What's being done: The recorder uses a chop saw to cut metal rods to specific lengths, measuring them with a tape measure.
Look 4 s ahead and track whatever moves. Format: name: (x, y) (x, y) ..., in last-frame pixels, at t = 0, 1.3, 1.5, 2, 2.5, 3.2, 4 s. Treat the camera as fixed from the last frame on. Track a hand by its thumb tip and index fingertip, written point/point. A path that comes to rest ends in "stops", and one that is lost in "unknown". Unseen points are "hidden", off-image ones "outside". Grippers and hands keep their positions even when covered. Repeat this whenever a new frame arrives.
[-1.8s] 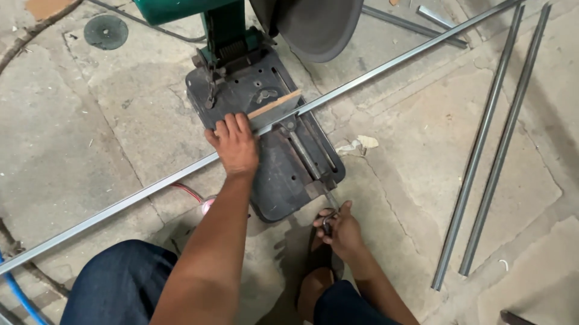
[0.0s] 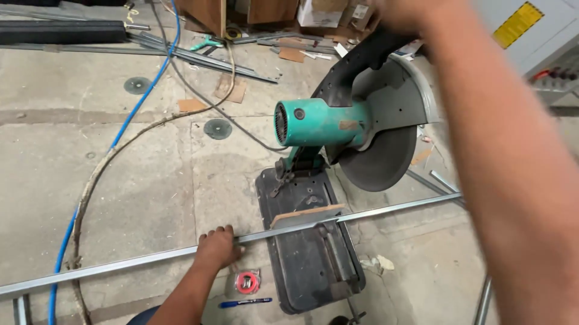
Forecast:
green chop saw: hidden (337, 184) (337, 189) (336, 197) (337, 198) stops
long metal rod: (172, 255) (175, 247) (180, 247) (182, 247) (175, 250) (156, 253) (156, 253)
left hand: (240, 257)/(227, 236) (242, 240)/(230, 225) (241, 237)/(232, 224) (234, 226)/(231, 219) (237, 228)/(230, 223) outside outside

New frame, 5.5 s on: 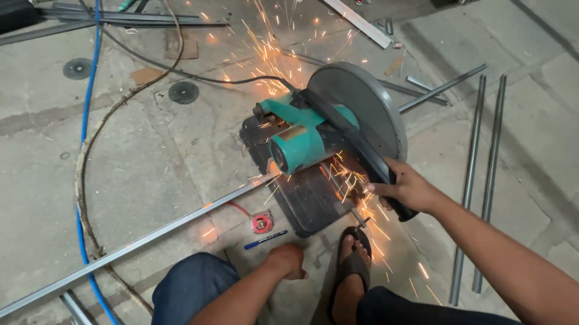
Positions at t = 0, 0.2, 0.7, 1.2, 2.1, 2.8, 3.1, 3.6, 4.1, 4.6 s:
green chop saw: (326, 135) (323, 121) (325, 96) (307, 89) stops
long metal rod: (158, 233) (158, 233) (158, 233) (158, 233) (195, 216) (206, 201) (216, 198) stops
metal vise screw handle: (364, 223) (364, 223) (364, 223) (364, 223) (363, 215) (367, 212) (366, 214) (362, 218) (367, 212) (374, 209)
left hand: (307, 278)/(296, 262) (305, 274)/(292, 261) (300, 265)/(286, 254) (279, 229)/(264, 208) (264, 186)/(251, 183) (282, 167)/(271, 169) stops
right hand: (367, 188)/(368, 178) (380, 161)/(373, 138) (388, 58)/(401, 45) unknown

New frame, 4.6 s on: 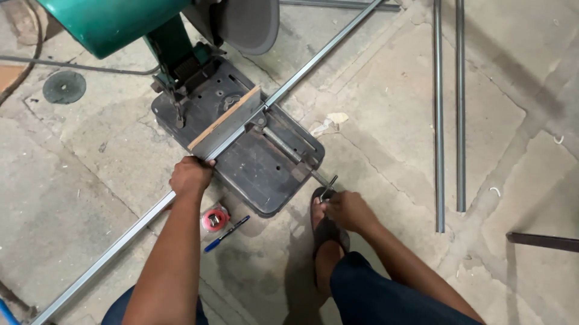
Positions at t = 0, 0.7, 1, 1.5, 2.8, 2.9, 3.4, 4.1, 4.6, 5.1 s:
long metal rod: (149, 217) (165, 212) (191, 189) (160, 210) (121, 241) (120, 246) (146, 229) (191, 178) (213, 164) (223, 155)
short metal rod: (335, 42) (335, 42) (360, 21) (397, 53) hidden hidden (427, 98) stops
left hand: (213, 161)/(199, 165) (211, 170)/(198, 173) (209, 177)/(198, 181) (204, 170)/(191, 175) (183, 201)/(164, 202) (194, 198)/(178, 199) (206, 183)/(169, 161) (193, 196)/(177, 175) (185, 204)/(174, 203) (178, 200)/(174, 201)
right hand: (325, 205)/(332, 203) (305, 130)/(306, 119) (287, 93)/(301, 83) (376, 148)/(367, 151) (298, 189)/(293, 196) (300, 199)/(296, 205) (331, 190)/(326, 191) (335, 189)/(332, 191) stops

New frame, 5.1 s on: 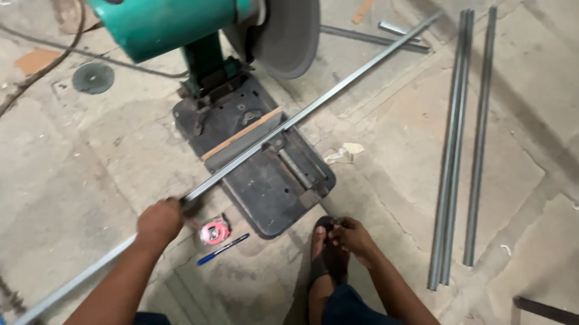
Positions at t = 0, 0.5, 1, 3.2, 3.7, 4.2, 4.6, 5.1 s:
long metal rod: (231, 167) (252, 153) (269, 153) (269, 153) (269, 153) (278, 152) (283, 151) (288, 153)
red tape measure: (214, 232) (214, 232) (212, 225) (166, 211) (166, 227) (111, 254) (118, 254) (154, 243)
left hand: (177, 209)/(174, 210) (184, 198)/(176, 197) (214, 238)/(208, 215) unknown
right hand: (335, 227)/(331, 227) (337, 224)/(333, 226) (287, 247)/(299, 255) (358, 95)/(354, 99) (350, 104)/(347, 109) (305, 145)/(299, 126) (290, 148)/(292, 139) (311, 137)/(311, 129)

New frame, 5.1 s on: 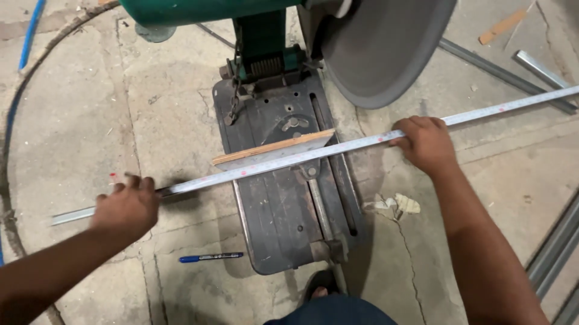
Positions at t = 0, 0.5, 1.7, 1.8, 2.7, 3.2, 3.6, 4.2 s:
red tape measure: (140, 197) (181, 194) (178, 188) stops
left hand: (153, 195)/(144, 187) (195, 197)/(188, 191) (194, 192)/(181, 188) (195, 192)/(182, 188) (197, 192)/(185, 187) stops
right hand: (392, 141)/(396, 130) (425, 136)/(430, 127) (325, 161)/(330, 145) (325, 158)/(329, 146) (336, 156)/(329, 149) stops

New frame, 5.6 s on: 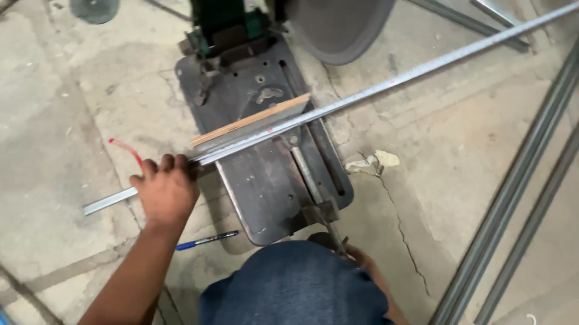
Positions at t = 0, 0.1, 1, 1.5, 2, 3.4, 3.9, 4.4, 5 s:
long metal rod: (339, 107) (334, 107) (333, 114) (331, 112) (331, 111) (341, 100) (356, 111) stops
red tape measure: (176, 169) (168, 171) (174, 174) (172, 176) (171, 175) (161, 167) (184, 165) (244, 168) (263, 171)
metal vise screw handle: (344, 251) (337, 248) (339, 240) (340, 236) (338, 235) (328, 249) (341, 257) stops
left hand: (194, 168)/(179, 166) (189, 169)/(174, 167) (192, 172)/(180, 169) (189, 171)/(180, 168) (191, 169)/(178, 168) (179, 168)/(164, 163) (199, 160)/(184, 160) (259, 173)/(241, 169) (287, 175)/(268, 175)
right hand: (342, 256)/(338, 249) (362, 247)/(343, 239) unknown

